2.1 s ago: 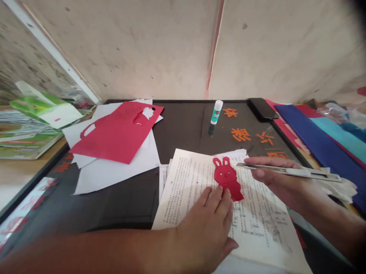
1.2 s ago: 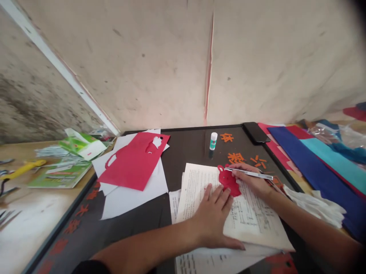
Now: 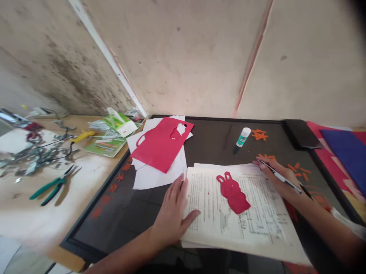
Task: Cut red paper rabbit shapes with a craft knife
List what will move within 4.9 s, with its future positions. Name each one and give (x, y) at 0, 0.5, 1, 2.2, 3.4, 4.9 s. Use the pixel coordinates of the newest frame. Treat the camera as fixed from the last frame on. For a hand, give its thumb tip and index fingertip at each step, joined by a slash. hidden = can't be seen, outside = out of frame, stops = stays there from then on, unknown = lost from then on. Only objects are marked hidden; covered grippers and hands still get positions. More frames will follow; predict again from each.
red paper rabbit cutout: (233, 193) (233, 193) (249, 190) (251, 185) (249, 183) (248, 183)
silver craft knife: (280, 177) (286, 167) (296, 169) (288, 181) (280, 181) (278, 182)
stack of printed book pages: (237, 209) (253, 207) (251, 209) (242, 202) stops
left hand: (198, 216)/(192, 187) (223, 220)/(215, 184) (259, 263)/(259, 214) (249, 258)/(255, 208) (246, 232)/(246, 196) (246, 231)/(245, 196)
right hand: (259, 163)/(255, 157) (268, 156)/(263, 152) (276, 155)/(270, 151) (261, 175)/(257, 169) (256, 185)/(257, 188) (254, 187)/(254, 186)

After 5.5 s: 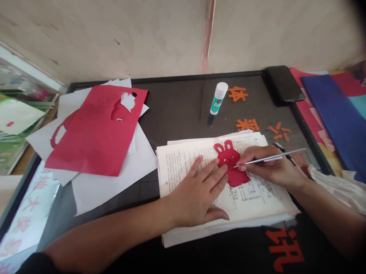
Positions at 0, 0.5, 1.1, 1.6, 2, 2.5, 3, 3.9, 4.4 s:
red paper rabbit cutout: (231, 163) (231, 163) (231, 163) (231, 163) (231, 163) (232, 163) (232, 164) (221, 163) (223, 163)
silver craft knife: (270, 158) (271, 158) (272, 155) (274, 155) (275, 153) (277, 152) (284, 150) (270, 159) (268, 162)
left hand: (231, 223)/(228, 177) (231, 222)/(227, 177) (231, 222)/(227, 176) (230, 222)/(227, 177) (230, 221)/(227, 177) (230, 222)/(227, 178) (230, 222)/(228, 177) (233, 231)/(230, 179) (231, 229)/(230, 177)
right hand: (239, 168)/(239, 168) (239, 169)/(240, 167) (241, 168)/(242, 166) (244, 166)/(245, 166) (246, 165)/(247, 165) (247, 164)/(249, 164) (254, 159)/(254, 158) (237, 156)/(237, 156) (238, 157)/(233, 155)

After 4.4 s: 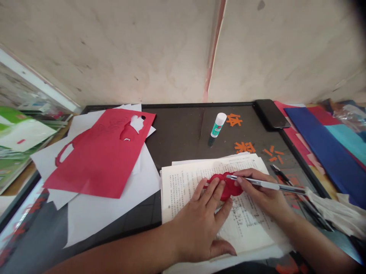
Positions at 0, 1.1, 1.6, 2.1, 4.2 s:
silver craft knife: (266, 184) (266, 204) (265, 201) (264, 208) (269, 218)
left hand: (238, 262)/(232, 200) (238, 256)/(229, 193) (238, 252)/(230, 192) (238, 250)/(229, 192) (239, 247)/(227, 191)
right hand: (238, 179)/(233, 177) (238, 188)/(232, 185) (237, 187)/(233, 185) (238, 189)/(232, 188) (241, 194)/(238, 199)

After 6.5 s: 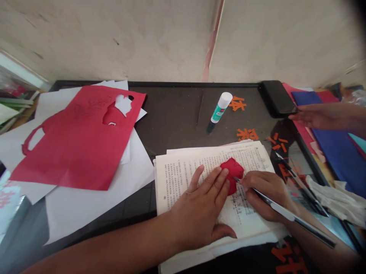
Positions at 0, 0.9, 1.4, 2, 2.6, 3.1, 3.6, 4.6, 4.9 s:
red paper rabbit cutout: (228, 176) (228, 175) (229, 175) (229, 175) (230, 178) (234, 171) (230, 175) (223, 173) (225, 174)
silver craft knife: hidden (280, 201) (281, 205) (294, 201) (292, 187) (282, 182) (280, 184) (289, 208) (287, 192)
left hand: (241, 240)/(230, 183) (238, 238)/(229, 184) (238, 235)/(229, 182) (240, 239)/(228, 184) (239, 237)/(227, 184) (236, 229)/(225, 178) (236, 226)/(226, 175) (231, 223)/(234, 191) (231, 222)/(228, 190)

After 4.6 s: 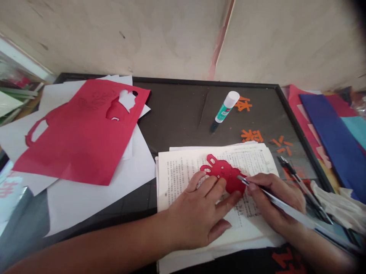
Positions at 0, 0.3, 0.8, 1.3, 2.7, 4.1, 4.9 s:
red paper rabbit cutout: (226, 174) (227, 175) (228, 175) (226, 175) (235, 178) (233, 176) (224, 174)
silver craft knife: (295, 214) (293, 197) (293, 197) (291, 180) (292, 181) (302, 194) (289, 214)
left hand: (232, 226)/(236, 193) (232, 225)/(231, 191) (233, 224)/(231, 192) (232, 226)/(230, 193) (233, 230)/(237, 193) (227, 220)/(228, 184) (232, 226)/(233, 190)
right hand: (251, 183)/(246, 184) (249, 176)/(247, 178) (250, 177)/(247, 178) (254, 165)/(252, 165) (259, 165)/(254, 166) (263, 170)/(259, 173) (246, 185)/(244, 182)

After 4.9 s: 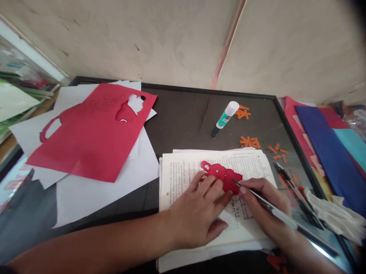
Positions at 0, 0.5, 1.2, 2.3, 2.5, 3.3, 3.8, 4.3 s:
red paper rabbit cutout: (222, 177) (222, 177) (221, 176) (222, 177) (227, 181) (233, 187) stops
silver craft knife: (281, 215) (276, 211) (271, 213) (276, 220) (285, 210) (283, 188) (281, 190) (278, 193)
left hand: (229, 226)/(231, 193) (230, 226)/(228, 194) (227, 221)/(225, 189) (228, 221)/(225, 190) (227, 222)/(226, 192) (226, 223)/(226, 188) (227, 223)/(226, 189) (226, 224)/(228, 197)
right hand: (243, 187)/(241, 185) (239, 185)/(236, 187) (236, 187)/(234, 189) (240, 189)/(237, 191) (245, 183)/(244, 182) (247, 184)/(244, 181) (247, 186)/(245, 182) (244, 191)/(240, 187)

